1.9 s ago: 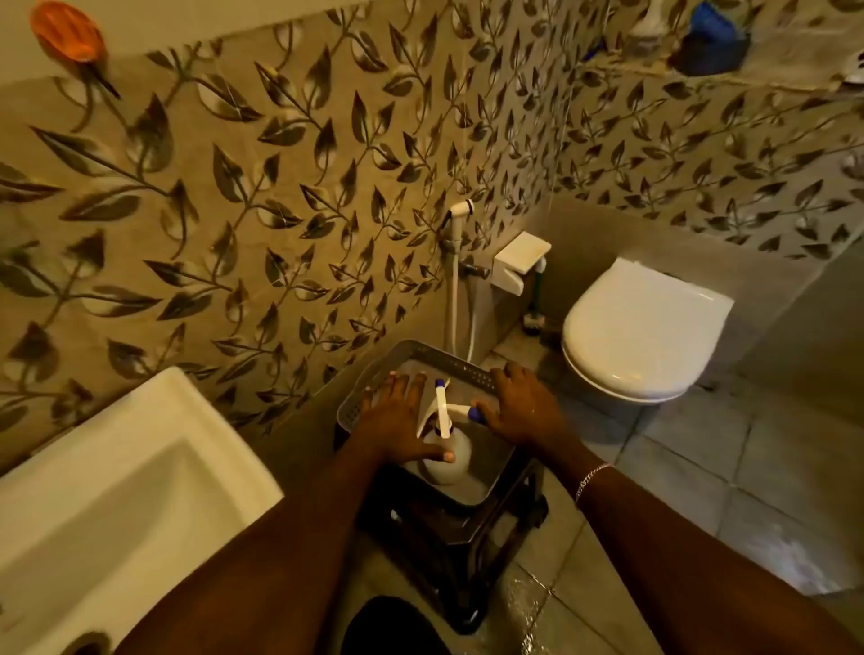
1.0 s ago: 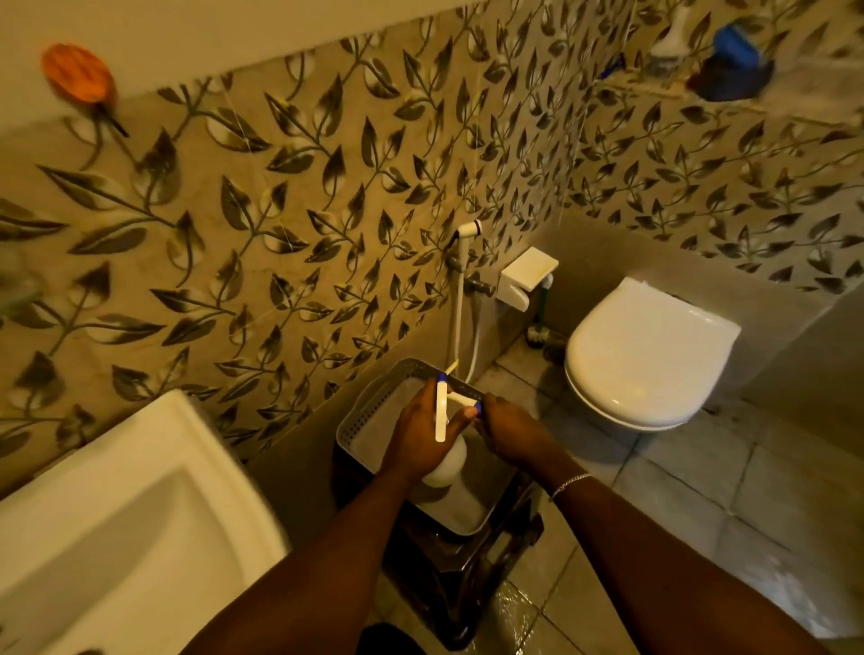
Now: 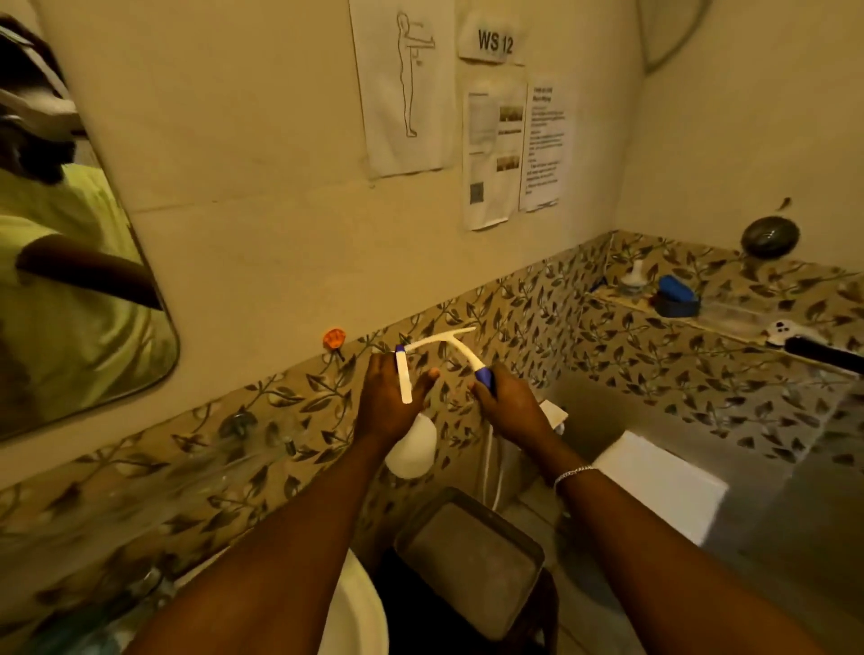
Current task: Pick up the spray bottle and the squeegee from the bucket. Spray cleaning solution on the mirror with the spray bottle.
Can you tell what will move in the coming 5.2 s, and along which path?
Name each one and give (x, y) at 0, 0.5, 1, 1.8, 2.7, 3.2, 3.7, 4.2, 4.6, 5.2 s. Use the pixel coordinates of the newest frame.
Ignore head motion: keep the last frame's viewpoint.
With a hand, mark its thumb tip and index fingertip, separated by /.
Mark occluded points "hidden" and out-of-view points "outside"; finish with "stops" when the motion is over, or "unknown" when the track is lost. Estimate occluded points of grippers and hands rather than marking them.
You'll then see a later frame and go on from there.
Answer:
white spray bottle: (412, 432) (316, 399) (115, 356) outside outside outside (7, 394) outside outside (99, 482)
white squeegee with blue grip: (473, 358) (409, 277) (245, 191) outside outside (50, 86) (113, 116) (68, 136) (70, 135) (136, 144)
left hand: (434, 372)/(409, 368) (340, 318)/(314, 327) (143, 255)/(118, 274) outside outside outside outside/(15, 263) outside outside (117, 350)/(118, 372)
right hand: (474, 386)/(480, 386) (406, 304)/(419, 313) (244, 229)/(262, 240) outside outside (48, 126)/(76, 144) (125, 156)/(133, 175) (84, 177)/(94, 203) (93, 181)/(98, 203) (150, 185)/(160, 205)

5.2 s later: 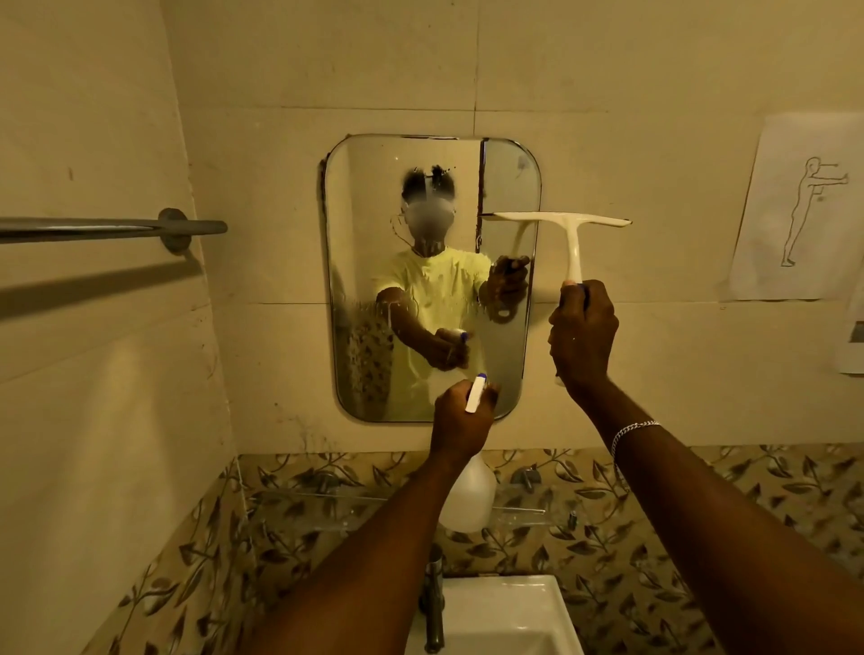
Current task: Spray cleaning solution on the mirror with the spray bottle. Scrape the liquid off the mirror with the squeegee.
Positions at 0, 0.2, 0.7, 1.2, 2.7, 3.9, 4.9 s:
white spray bottle: (468, 471) (465, 467) (371, 427) (309, 410) (307, 404) (327, 417) (341, 398)
white squeegee with blue grip: (574, 257) (569, 251) (441, 187) (380, 183) (433, 181) (447, 463) (501, 192)
left hand: (496, 384)/(487, 398) (483, 377)/(480, 399) (385, 338)/(386, 353) (315, 319)/(320, 333) (317, 316)/(319, 333) (347, 334)/(347, 344) (357, 316)/(354, 319)
right hand: (570, 283)/(563, 295) (565, 279)/(558, 288) (444, 207)/(443, 200) (379, 201)/(387, 193) (433, 209)/(432, 202) (444, 484)/(448, 470) (505, 213)/(503, 209)

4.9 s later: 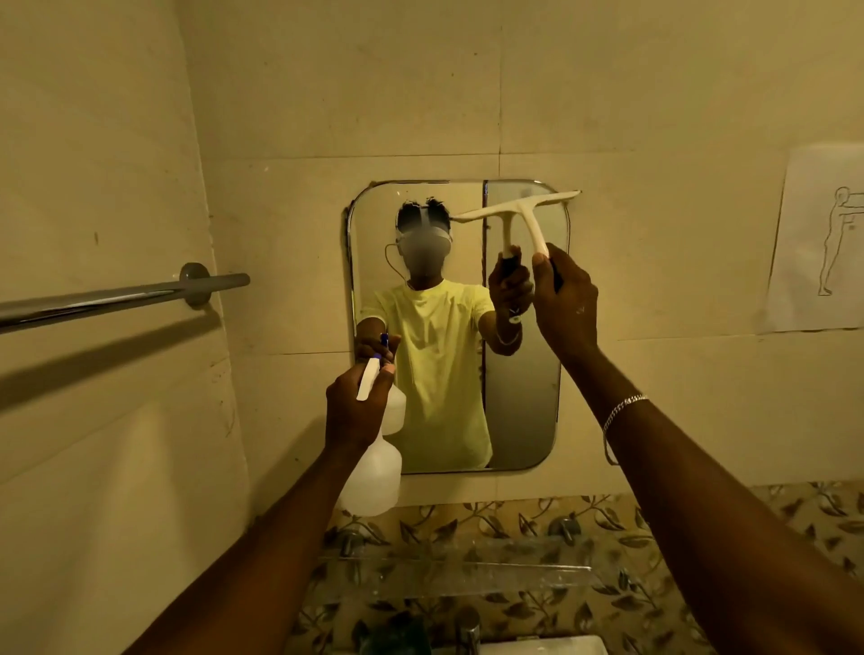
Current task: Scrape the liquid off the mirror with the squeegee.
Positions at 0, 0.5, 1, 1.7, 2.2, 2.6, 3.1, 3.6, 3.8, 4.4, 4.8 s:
white spray bottle: (373, 456) (381, 453) (381, 418) (504, 402) (406, 468) (454, 454) (487, 474) (420, 537) (460, 532) (510, 543) (408, 502)
white squeegee with blue grip: (536, 235) (538, 438) (515, 531) (523, 547) (507, 560) (496, 565) (500, 562) (496, 561) (499, 560) (560, 536) (486, 304)
left hand: (386, 366)/(382, 369) (395, 363)/(393, 368) (381, 326)/(380, 332) (513, 302)/(510, 308) (405, 374)/(407, 390) (463, 364)/(465, 372) (481, 379)/(482, 388) (424, 443)/(425, 457) (470, 436)/(472, 454) (504, 440)/(511, 452) (395, 401)/(402, 410)
right hand: (542, 257)/(537, 252) (541, 468)/(535, 462) (520, 564)/(515, 557) (530, 578)/(525, 569) (513, 585)/(506, 578) (503, 591)/(497, 583) (507, 590)/(502, 582) (502, 590)/(498, 583) (506, 592)/(503, 583) (560, 567)/(546, 581) (489, 336)/(474, 341)

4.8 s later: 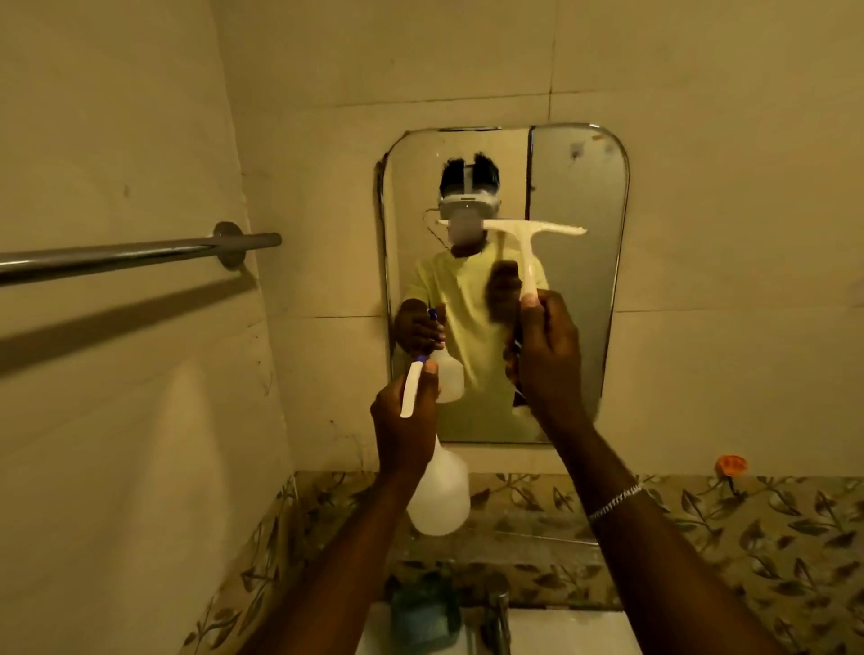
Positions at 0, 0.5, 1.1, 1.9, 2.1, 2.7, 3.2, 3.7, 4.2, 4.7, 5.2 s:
white spray bottle: (437, 470) (394, 459) (372, 446) (386, 454) (389, 450) (390, 446) (399, 455) (412, 450) (429, 447) (430, 461) (436, 468)
white squeegee with blue grip: (527, 265) (444, 162) (433, 417) (492, 229) (491, 159) (498, 400) (505, 471) (555, 365) (571, 165) (580, 423) (568, 460)
left hand: (426, 367)/(432, 377) (380, 354)/(389, 363) (357, 351)/(372, 362) (377, 357)/(392, 372) (382, 354)/(394, 364) (384, 356)/(390, 361) (392, 362)/(401, 369) (404, 352)/(412, 360) (422, 354)/(427, 357) (425, 370)/(432, 376) (444, 375)/(447, 382)
right hand: (529, 300)/(512, 306) (444, 180)/(446, 185) (429, 450)/(420, 455) (495, 258)/(480, 269) (495, 188)/(485, 209) (497, 431)/(487, 437) (503, 503)/(488, 510) (558, 390)/(538, 411) (585, 186)/(567, 210) (582, 449)/(568, 472) (573, 492)/(554, 506)

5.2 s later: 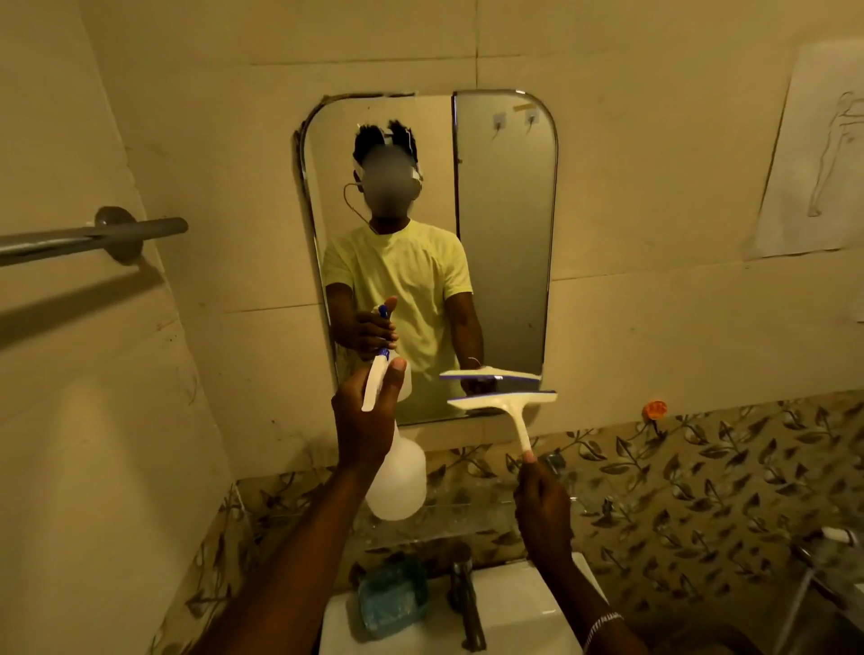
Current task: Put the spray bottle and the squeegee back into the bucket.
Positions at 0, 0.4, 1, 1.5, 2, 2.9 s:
white spray bottle: (396, 458) (411, 459) (542, 489) (713, 577) outside outside
white squeegee with blue grip: (521, 429) (512, 362) (638, 409) (796, 530) outside outside
left hand: (395, 362)/(397, 368) (420, 362)/(420, 373) (572, 420)/(551, 418) (754, 550)/(695, 493) outside/(756, 604) outside
right hand: (529, 459)/(512, 475) (523, 385)/(507, 416) (656, 450)/(632, 457) (804, 573)/(806, 554) outside outside

